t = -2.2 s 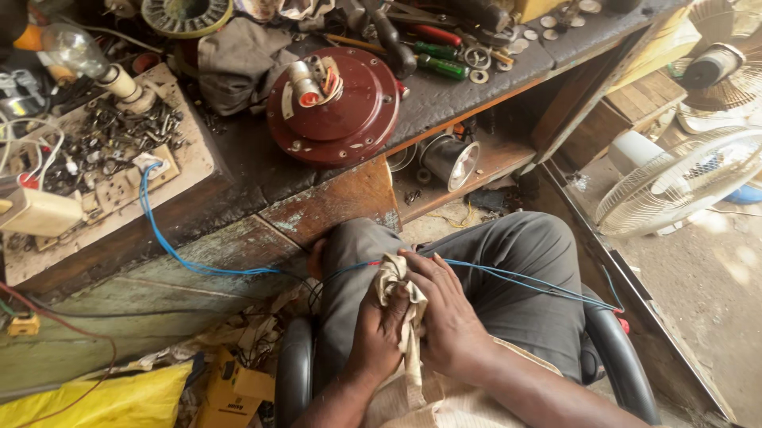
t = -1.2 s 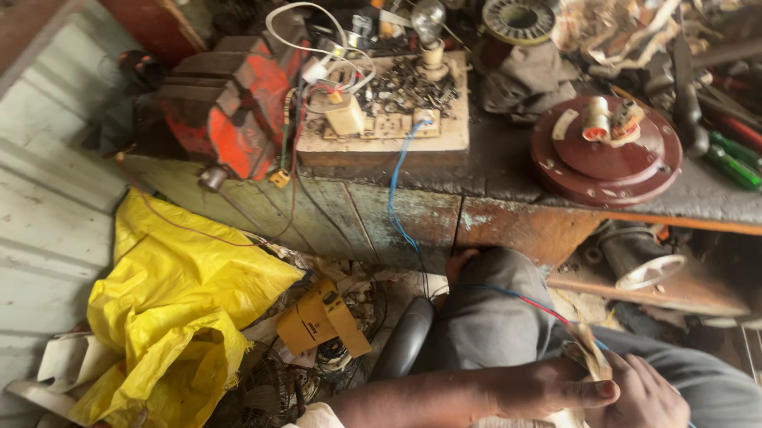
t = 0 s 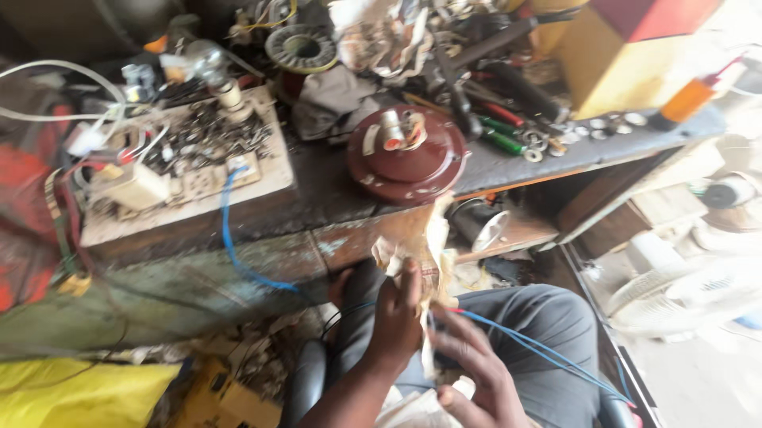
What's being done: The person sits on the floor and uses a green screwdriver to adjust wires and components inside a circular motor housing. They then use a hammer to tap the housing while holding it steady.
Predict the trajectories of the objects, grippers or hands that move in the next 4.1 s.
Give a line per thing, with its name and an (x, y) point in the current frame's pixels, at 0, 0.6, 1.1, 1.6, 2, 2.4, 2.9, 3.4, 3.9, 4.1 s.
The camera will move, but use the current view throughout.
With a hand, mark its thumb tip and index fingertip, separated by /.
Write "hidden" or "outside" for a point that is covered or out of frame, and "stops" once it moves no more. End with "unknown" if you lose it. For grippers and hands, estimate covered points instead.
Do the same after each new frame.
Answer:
crumpled newspaper scrap: (414, 250) (464, 323) (462, 339) (486, 325) (483, 280) (448, 294) (445, 284) (364, 237) (292, 100) (306, 133)
left hand: (411, 267)/(421, 298) (470, 359)/(485, 352) (497, 372)/(522, 331) (509, 367)/(507, 305) (502, 317)/(470, 254) (458, 272)/(457, 289) (443, 264)/(453, 254) (362, 210)/(353, 177) (392, 117)/(388, 108) (390, 112)/(395, 107)
right hand: (444, 399)/(435, 343) (456, 403)/(470, 353) (470, 359)/(483, 349) (495, 329)/(512, 320) (507, 378)/(481, 300) (480, 362)/(448, 319) (450, 296)/(453, 263) (468, 287)/(485, 236) (522, 187)/(523, 181) (516, 146)/(520, 144)

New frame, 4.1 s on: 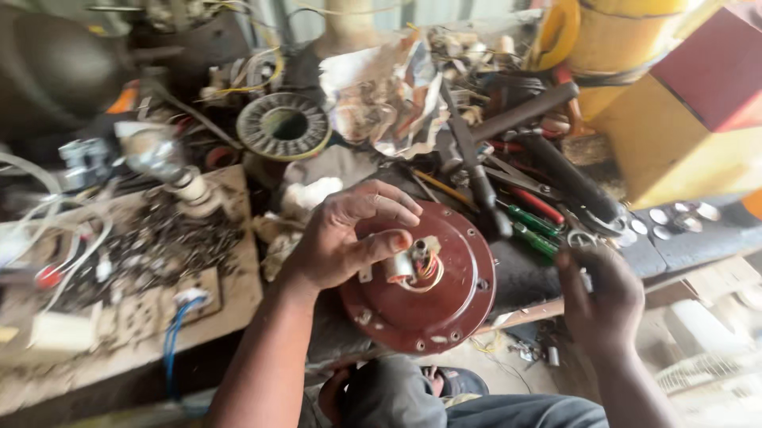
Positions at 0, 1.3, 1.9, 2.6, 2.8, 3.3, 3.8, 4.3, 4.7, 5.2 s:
green screwdriver: (530, 220) (533, 221) (607, 201) (474, 197) (481, 195) (480, 188) (466, 182) (478, 198) (492, 198) (512, 209)
left hand: (405, 241)/(411, 225) (418, 259)/(434, 253) (420, 256)/(433, 244) (421, 258)/(428, 248) (420, 257)/(432, 248) (420, 259)/(433, 246) (423, 259)/(433, 246) (422, 259)/(431, 249) stops
right hand: (564, 255)/(569, 252) (559, 237)/(566, 225) (656, 193)/(654, 185) (496, 173)/(499, 151) (514, 178)/(529, 153) (489, 181)/(517, 146) (470, 174)/(489, 142) (501, 179)/(508, 156) (511, 177)/(525, 161) (541, 197)/(548, 179)

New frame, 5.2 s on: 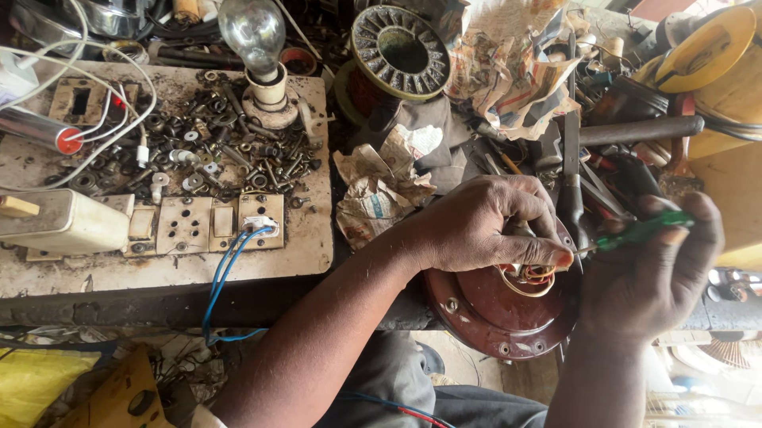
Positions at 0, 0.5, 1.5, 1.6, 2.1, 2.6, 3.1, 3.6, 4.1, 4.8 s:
green screwdriver: (633, 234) (668, 313) (643, 262) (641, 259) (655, 268) (656, 262) (651, 265) (641, 228) (628, 228) (617, 223)
maroon round fan motor with capacitor: (505, 283) (502, 280) (501, 285) (501, 285) (512, 284) (536, 283) (534, 282) (537, 277) (538, 277) (545, 272)
left hand: (560, 270)/(556, 257) (558, 265)/(542, 253) (559, 265)/(539, 253) (562, 264)/(547, 253) (566, 259)/(550, 251) (566, 264)/(554, 253) (566, 263)/(550, 250) (566, 262)/(547, 248) (565, 261)/(551, 247) (567, 253)/(557, 240)
right hand: (672, 233)/(684, 217) (703, 348)/(732, 331) (657, 273)/(730, 252) (662, 271)/(726, 244) (671, 274)/(749, 259) (678, 259)/(718, 245) (688, 279)/(708, 262) (675, 217)/(693, 206) (671, 216)/(681, 194) (660, 207)/(676, 178)

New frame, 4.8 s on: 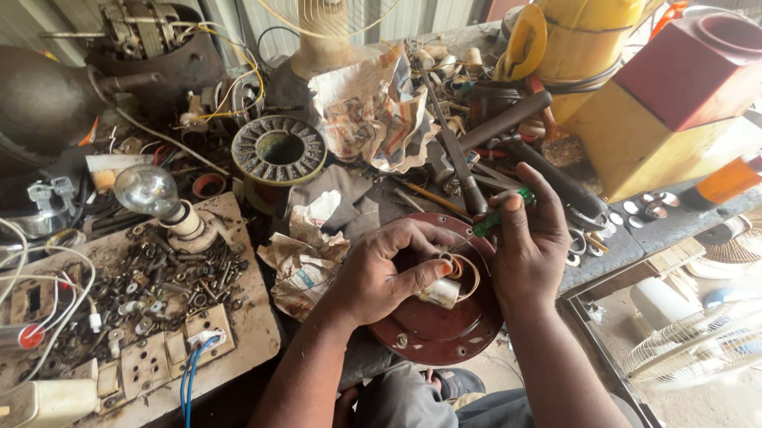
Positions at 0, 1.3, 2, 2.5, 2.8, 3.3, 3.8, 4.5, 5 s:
green screwdriver: (494, 219) (492, 221) (490, 223) (507, 221) (499, 227) (496, 225) (512, 228) (514, 225) (500, 215)
maroon round fan motor with capacitor: (436, 291) (438, 295) (434, 298) (437, 294) (441, 295) (450, 294) (448, 303) (447, 303) (443, 307)
left hand: (444, 269)/(436, 260) (449, 271)/(446, 254) (449, 273)/(449, 255) (449, 270)/(448, 254) (452, 272)/(442, 256) (450, 273)/(448, 255) (448, 278)/(449, 260) (443, 275)/(446, 261) (443, 288)/(449, 270)
right hand: (513, 195)/(520, 164) (510, 203)/(519, 167) (501, 214)/(517, 168) (507, 212)/(542, 173) (508, 224)/(535, 181) (503, 226)/(532, 181) (513, 228)/(558, 183) (513, 219)/(549, 183) (492, 214)/(524, 175)

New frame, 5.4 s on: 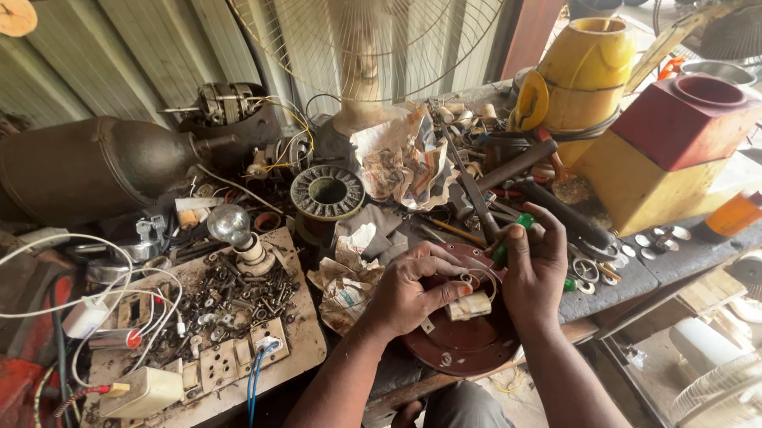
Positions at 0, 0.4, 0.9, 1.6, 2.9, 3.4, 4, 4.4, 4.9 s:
right hand: (516, 230)/(524, 208) (517, 221)/(530, 203) (507, 230)/(515, 205) (515, 230)/(516, 205) (506, 234)/(526, 217) (513, 235)/(527, 221) (510, 236)/(530, 227) (516, 234)/(535, 226) (521, 234)/(528, 210)

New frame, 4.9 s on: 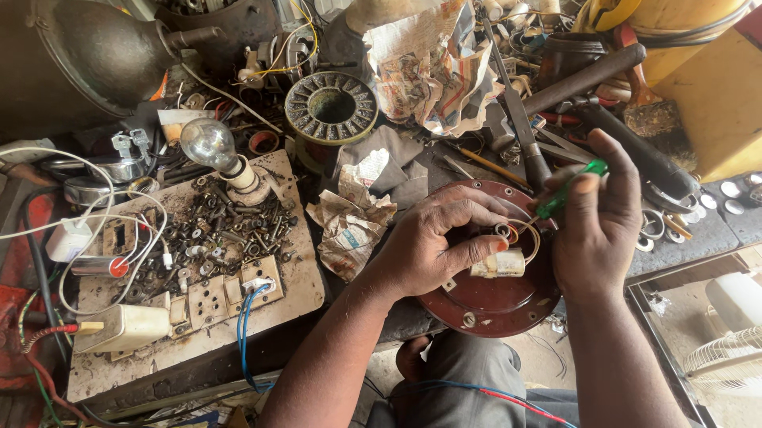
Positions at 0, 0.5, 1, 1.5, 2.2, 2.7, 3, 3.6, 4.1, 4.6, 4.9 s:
green screwdriver: (562, 195) (558, 193) (559, 195) (565, 193) (572, 195) (564, 201) (576, 189) (590, 210) (568, 287) (537, 348) (533, 338)
maroon round fan motor with capacitor: (488, 263) (487, 260) (491, 256) (488, 256) (487, 257) (489, 257) (498, 254) (503, 253) (504, 254) (496, 259) (491, 264)
left hand: (503, 247)/(506, 228) (502, 242)/(502, 223) (498, 239)/(503, 217) (502, 240)/(507, 218) (501, 243)/(509, 220) (501, 243)/(513, 220) (498, 238)/(507, 214) (493, 232)/(506, 217) (497, 230)/(510, 223) (491, 238)/(508, 227) (490, 241)/(508, 229)
right hand: (580, 175)/(594, 141) (592, 167)/(587, 137) (582, 171)/(591, 144) (574, 180)/(593, 151) (602, 175)/(605, 150) (570, 198)/(603, 154) (569, 181)/(623, 136) (562, 210)/(633, 178) (549, 288)/(589, 266) (508, 329)/(552, 337) (509, 323)/(543, 325)

